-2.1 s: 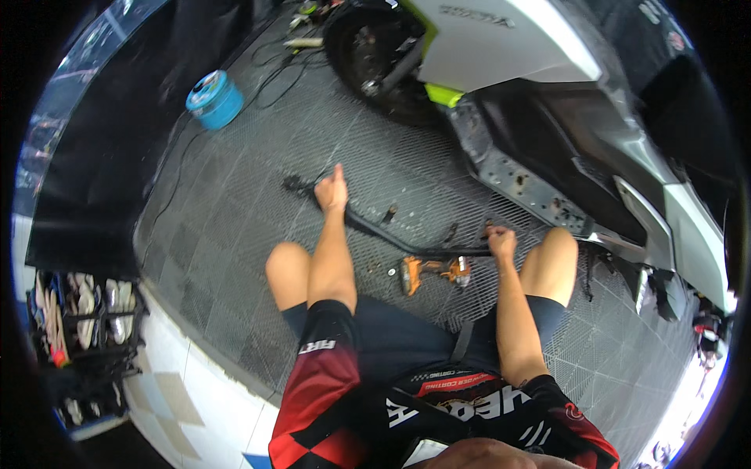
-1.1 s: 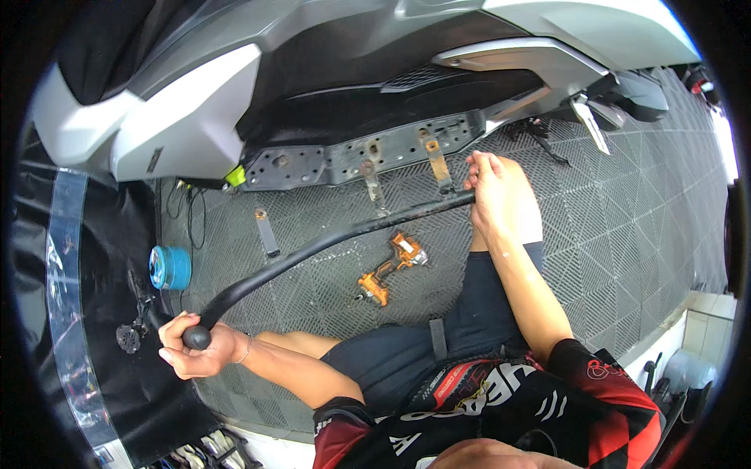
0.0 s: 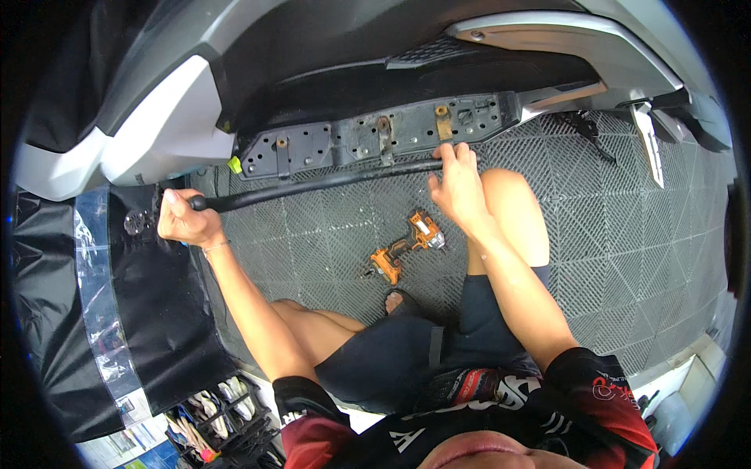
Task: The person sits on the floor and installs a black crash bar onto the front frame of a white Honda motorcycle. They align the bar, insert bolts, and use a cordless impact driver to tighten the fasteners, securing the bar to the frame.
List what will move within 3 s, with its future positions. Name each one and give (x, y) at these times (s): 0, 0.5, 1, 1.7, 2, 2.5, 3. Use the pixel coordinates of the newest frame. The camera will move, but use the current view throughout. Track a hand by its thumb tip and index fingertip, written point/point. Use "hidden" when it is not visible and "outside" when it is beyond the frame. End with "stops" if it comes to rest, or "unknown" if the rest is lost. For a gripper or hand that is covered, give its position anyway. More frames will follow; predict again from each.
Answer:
black tubular crash bar: (307, 185) (302, 191) (283, 199) (241, 228) (243, 227) (239, 232) (250, 237)
left hand: (169, 189)/(196, 193) (188, 186)/(203, 201) (207, 174)/(209, 197) (211, 170)/(208, 198) (216, 164)/(210, 198) (212, 162)/(208, 190) (215, 163)/(213, 183)
right hand: (438, 176)/(441, 155) (463, 149)/(458, 139) (412, 156)/(417, 154) (307, 127)/(309, 119) (300, 125)/(303, 119) (305, 130)/(306, 124) (290, 131)/(293, 123)

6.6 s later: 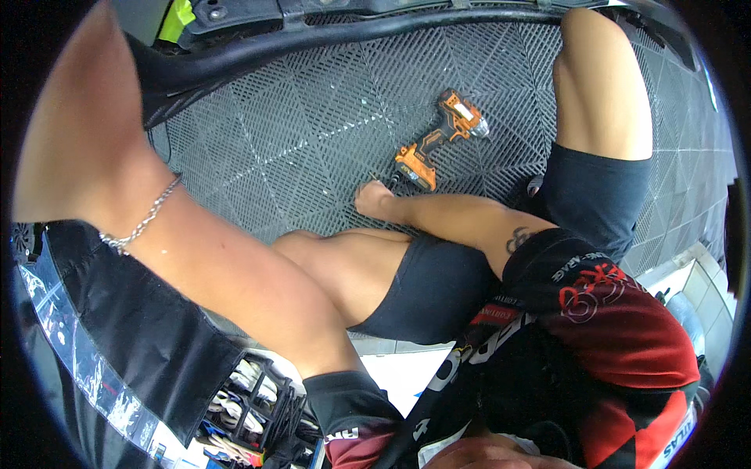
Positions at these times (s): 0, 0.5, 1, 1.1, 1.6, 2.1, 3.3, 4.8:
black tubular crash bar: (282, 45) (281, 31) (258, 17) (278, 7) (314, 10) (306, 11) (175, 100) (131, 70)
small metal bolt: hidden hidden outside outside (563, 6) outside hidden hidden
right hand: (370, 205)/(369, 200) (369, 201)/(370, 199) outside outside (554, 15)/(552, 9) outside outside outside

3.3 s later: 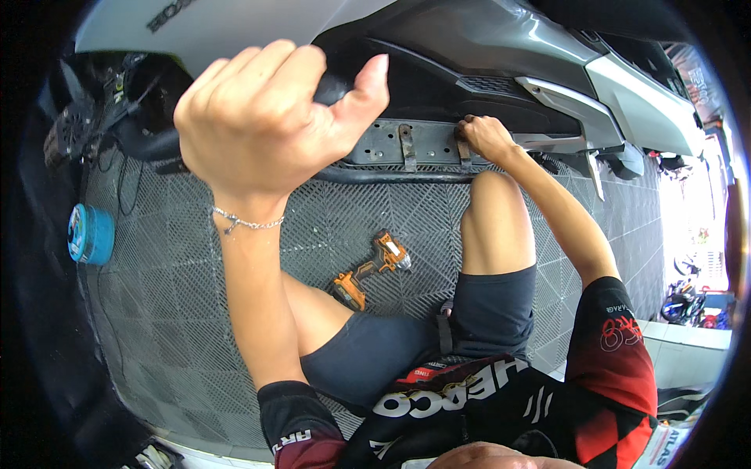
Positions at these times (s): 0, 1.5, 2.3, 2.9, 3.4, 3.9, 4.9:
black tubular crash bar: (340, 175) (356, 156) (383, 144) (370, 133) (370, 144) (352, 162) (371, 149)
left hand: (360, 62)/(300, 91) (374, 56)/(302, 90) (321, 43)/(292, 69) (313, 62)/(292, 85) (322, 62)/(290, 85) (338, 61)/(301, 83) (338, 62)/(303, 85)
right hand: (473, 135)/(470, 129) (467, 137)/(466, 130) (453, 131)/(468, 141) (456, 135)/(460, 134) (461, 134)/(459, 127) (420, 162)/(429, 156) (353, 257)/(344, 250)

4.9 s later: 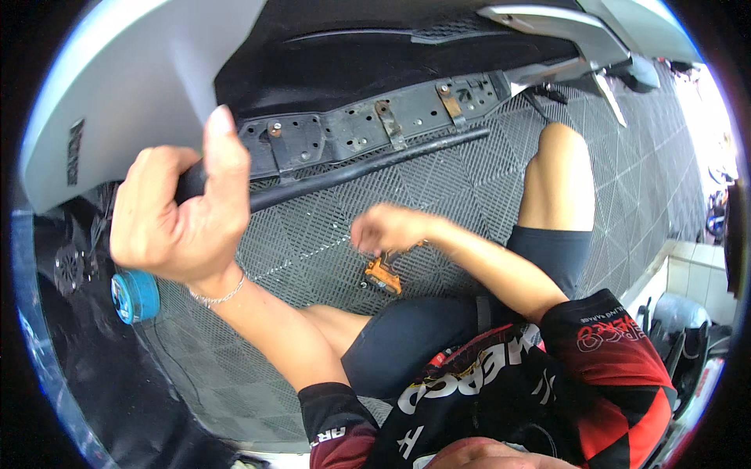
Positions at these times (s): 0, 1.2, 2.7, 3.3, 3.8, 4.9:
black tubular crash bar: (299, 188) (257, 238) (267, 237) (272, 214) (258, 234) (258, 242)
metal socket with long bit: (363, 285) (363, 285) (363, 285) (350, 286) (405, 98) hidden
left hand: (224, 117)/(200, 163) (243, 88)/(198, 165) (224, 83)/(189, 142) (233, 99)/(193, 163) (231, 83)/(195, 163) (237, 85)/(198, 152)
right hand: (368, 252)/(359, 246) (397, 104)/(389, 100) (365, 197)/(367, 191) (356, 289)/(356, 282) (417, 99)/(412, 86) (394, 82)/(403, 68)

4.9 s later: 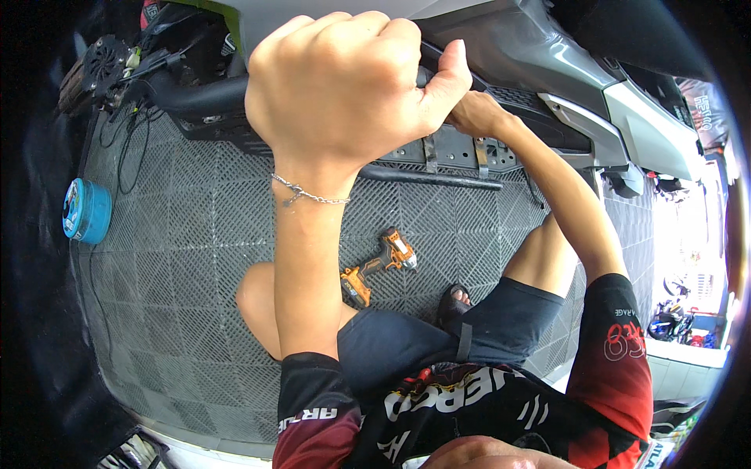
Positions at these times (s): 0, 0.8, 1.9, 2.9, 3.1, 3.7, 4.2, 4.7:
black tubular crash bar: (373, 171) (382, 175) (381, 174) (380, 174) (380, 174) (378, 175) (383, 173) (313, 159)
left hand: (450, 49)/(389, 64) (462, 34)/(443, 3) (460, 22)/(424, 24) (451, 50)/(411, 46) (455, 50)/(414, 44) (451, 39)/(427, 10) (473, 39)/(444, 4) (500, 208)/(497, 160)
right hand: (442, 116)/(453, 109) (428, 116)/(437, 111) (503, 131)/(500, 130) (501, 135)/(497, 134) (497, 135)/(491, 133) (499, 131)/(496, 122) (491, 118)/(513, 126) (442, 209)/(430, 212)

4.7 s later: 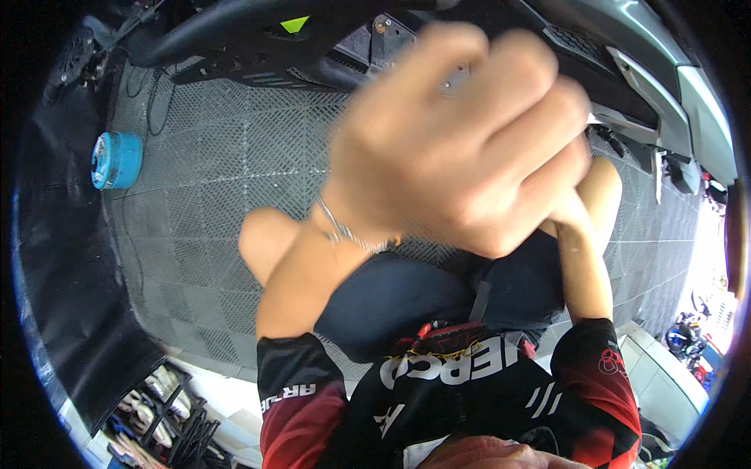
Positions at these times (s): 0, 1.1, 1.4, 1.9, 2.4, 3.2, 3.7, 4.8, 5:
orange cordless impact driver: hidden (434, 189) (499, 232) (505, 239) (510, 239) (535, 227) (542, 233) (599, 212) (630, 166)
metal socket with long bit: hidden (394, 237) (372, 214) (403, 208) (416, 214) (458, 181) (458, 176) (512, 113) hidden
left hand: (555, 169)/(558, 108) (408, 227)/(396, 240) (384, 190)/(373, 226) (408, 189)/(390, 216) (421, 196)/(408, 207) (444, 189)/(454, 161) (469, 238)/(437, 206) (514, 168)/(515, 143) (543, 73)/(573, 85)
right hand: (485, 155)/(472, 156) (412, 170)/(415, 180) (470, 237)/(462, 234) (473, 264)/(459, 251) (472, 260)/(466, 252) (495, 243)/(482, 234) (519, 248)/(514, 236) (563, 202)/(542, 181) (599, 149)/(599, 160)

